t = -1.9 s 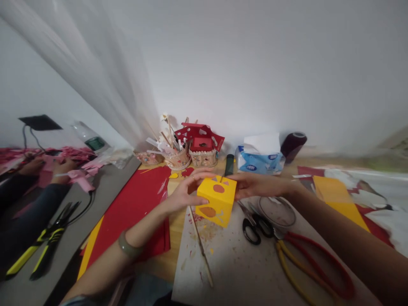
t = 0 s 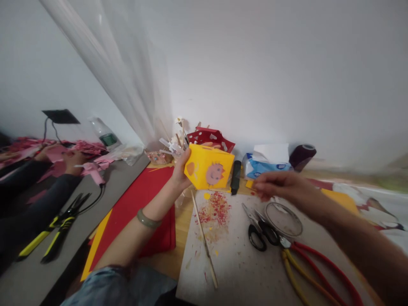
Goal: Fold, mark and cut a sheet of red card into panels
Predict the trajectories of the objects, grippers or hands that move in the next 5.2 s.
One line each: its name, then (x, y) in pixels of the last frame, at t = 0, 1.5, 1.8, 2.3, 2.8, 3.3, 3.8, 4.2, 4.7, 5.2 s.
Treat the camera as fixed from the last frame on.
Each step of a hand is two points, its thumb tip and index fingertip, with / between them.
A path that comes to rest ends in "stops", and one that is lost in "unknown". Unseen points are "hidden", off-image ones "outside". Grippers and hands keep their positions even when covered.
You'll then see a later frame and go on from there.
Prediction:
yellow paper box lantern with string: (209, 167) (235, 193) (232, 193) (230, 208) (226, 205) (223, 192) (223, 183) (238, 221) (226, 188) (228, 219)
thin wooden stick: (204, 239) (204, 239) (187, 221) (210, 165) (222, 168) (217, 145) (217, 154) (229, 165) (221, 165) (222, 175)
left hand: (192, 147)/(211, 146) (193, 191)/(190, 189) (198, 194)/(195, 191) (222, 162)/(229, 157) (238, 168)/(241, 167) (228, 144)/(235, 140) (231, 149)/(234, 151) (238, 162)/(241, 164) (233, 162)/(238, 159) (234, 171)/(236, 171)
right hand: (254, 189)/(255, 191) (268, 108)/(275, 109) (258, 128)/(268, 131) (239, 145)/(244, 151) (239, 150)/(243, 158) (238, 156)/(242, 161) (248, 150)/(242, 156) (240, 152)/(242, 156) (236, 166)/(238, 172) (233, 180)/(234, 185)

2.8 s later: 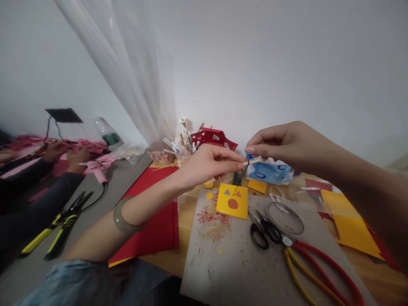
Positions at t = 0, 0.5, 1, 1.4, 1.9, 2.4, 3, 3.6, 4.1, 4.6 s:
yellow paper box lantern with string: (232, 201) (229, 190) (228, 181) (245, 217) (231, 187) (233, 216) (233, 218) (236, 206) stops
thin wooden stick: (233, 164) (230, 142) (228, 151) (240, 161) (232, 161) (231, 172) (230, 183) (236, 179) (227, 184) (233, 184)
left hand: (244, 166)/(247, 165) (234, 144)/(242, 140) (236, 149)/(240, 150) (244, 160)/(248, 162) (238, 161)/(244, 159) (238, 170)/(240, 170) (243, 180)/(246, 179) (239, 173)/(245, 169) (239, 174)/(243, 175) (246, 172)/(239, 178)
right hand: (245, 149)/(249, 157) (244, 156)/(247, 160) (254, 149)/(248, 155) (246, 151)/(247, 156) (241, 165)/(243, 172) (237, 179)/(238, 184) (240, 189)/(239, 191) (244, 186)/(242, 187) (252, 165)/(242, 167) (238, 166)/(239, 168)

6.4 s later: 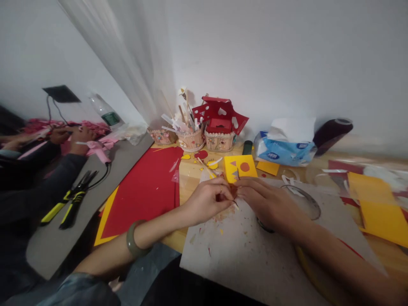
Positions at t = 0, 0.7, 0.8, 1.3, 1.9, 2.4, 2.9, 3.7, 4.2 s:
thin wooden stick: (223, 187) (222, 188) (222, 189) (224, 193) (227, 199) (227, 195) (226, 192) (224, 172) (222, 171)
left hand: (234, 203)/(234, 207) (240, 198)/(229, 195) (240, 198)/(228, 190) (238, 201)/(235, 196) (242, 200)/(235, 194) (237, 198)/(231, 192) (233, 200)/(228, 188) (236, 173)/(229, 172) (234, 173)/(228, 172)
right hand: (247, 194)/(236, 196) (246, 197)/(237, 196) (246, 198)/(237, 195) (241, 190)/(231, 188) (241, 197)/(235, 199) (246, 203)/(239, 205) (239, 195)/(231, 197) (237, 175)/(232, 178) (244, 173)/(240, 178)

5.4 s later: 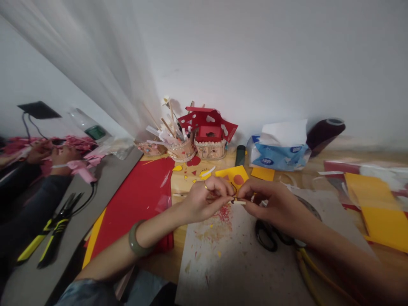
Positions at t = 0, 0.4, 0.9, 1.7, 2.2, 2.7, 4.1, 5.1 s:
yellow paper box lantern with string: (232, 178) (233, 181) (233, 184) (234, 185) (233, 184) (229, 183) (232, 185) (239, 186)
thin wooden stick: (218, 200) (219, 203) (216, 206) (214, 210) (219, 213) (220, 211) (216, 218) (217, 212)
left hand: (233, 200)/(225, 200) (233, 205)/(231, 199) (228, 206)/(226, 195) (229, 209)/(218, 207) (223, 204)/(223, 212) (232, 208)/(228, 211) (238, 220)/(226, 214) (235, 222)/(231, 211)
right hand: (245, 202)/(240, 205) (247, 208)/(242, 211) (247, 209)/(248, 217) (247, 229)/(235, 214) (233, 219)/(242, 234) (228, 222)/(234, 231) (247, 222)/(235, 220) (242, 212)/(230, 215)

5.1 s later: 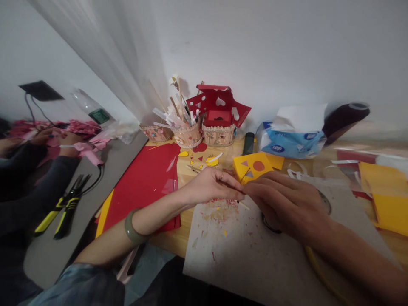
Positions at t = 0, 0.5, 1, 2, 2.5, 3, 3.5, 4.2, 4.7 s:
yellow paper box lantern with string: (252, 167) (251, 165) (254, 167) (252, 170) (250, 167) (247, 172) (248, 171) (247, 171) (240, 176)
thin wooden stick: (228, 193) (227, 194) (228, 191) (226, 189) (219, 184) (218, 182) (220, 183) (230, 187) (226, 185)
left hand: (247, 202)/(243, 192) (249, 196)/(240, 189) (248, 183)/(237, 182) (239, 193)/(220, 177) (232, 185)/(220, 180) (231, 184)/(231, 187) (234, 183)/(232, 184) (229, 184)/(229, 188) (219, 187)/(224, 189)
right hand: (255, 193)/(243, 196) (244, 191)/(233, 188) (240, 191)/(240, 199) (242, 188)/(238, 191) (238, 186)/(241, 196) (234, 177)/(240, 189) (234, 178)/(247, 190) (238, 175)/(241, 184) (239, 176)/(242, 183)

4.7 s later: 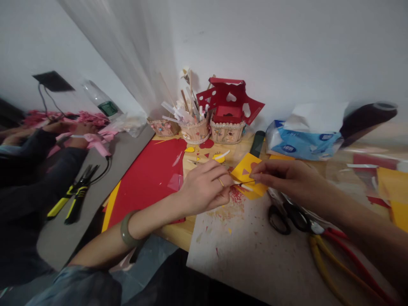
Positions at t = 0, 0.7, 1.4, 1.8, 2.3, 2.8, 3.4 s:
yellow paper box lantern with string: (251, 174) (252, 176) (227, 144) (252, 147) (248, 172) (232, 171) (243, 176)
thin wooden stick: (235, 183) (247, 148) (303, 98) (358, 67) hidden (362, 107) (218, 130)
left hand: (227, 185)/(233, 187) (232, 168)/(229, 165) (227, 92)/(223, 109) (266, 182)/(242, 102) (231, 176)/(246, 132) (208, 135)/(235, 148) (205, 160)/(246, 157)
right hand: (250, 174)/(251, 182) (290, 147)/(281, 149) (367, 160)/(322, 163) unknown

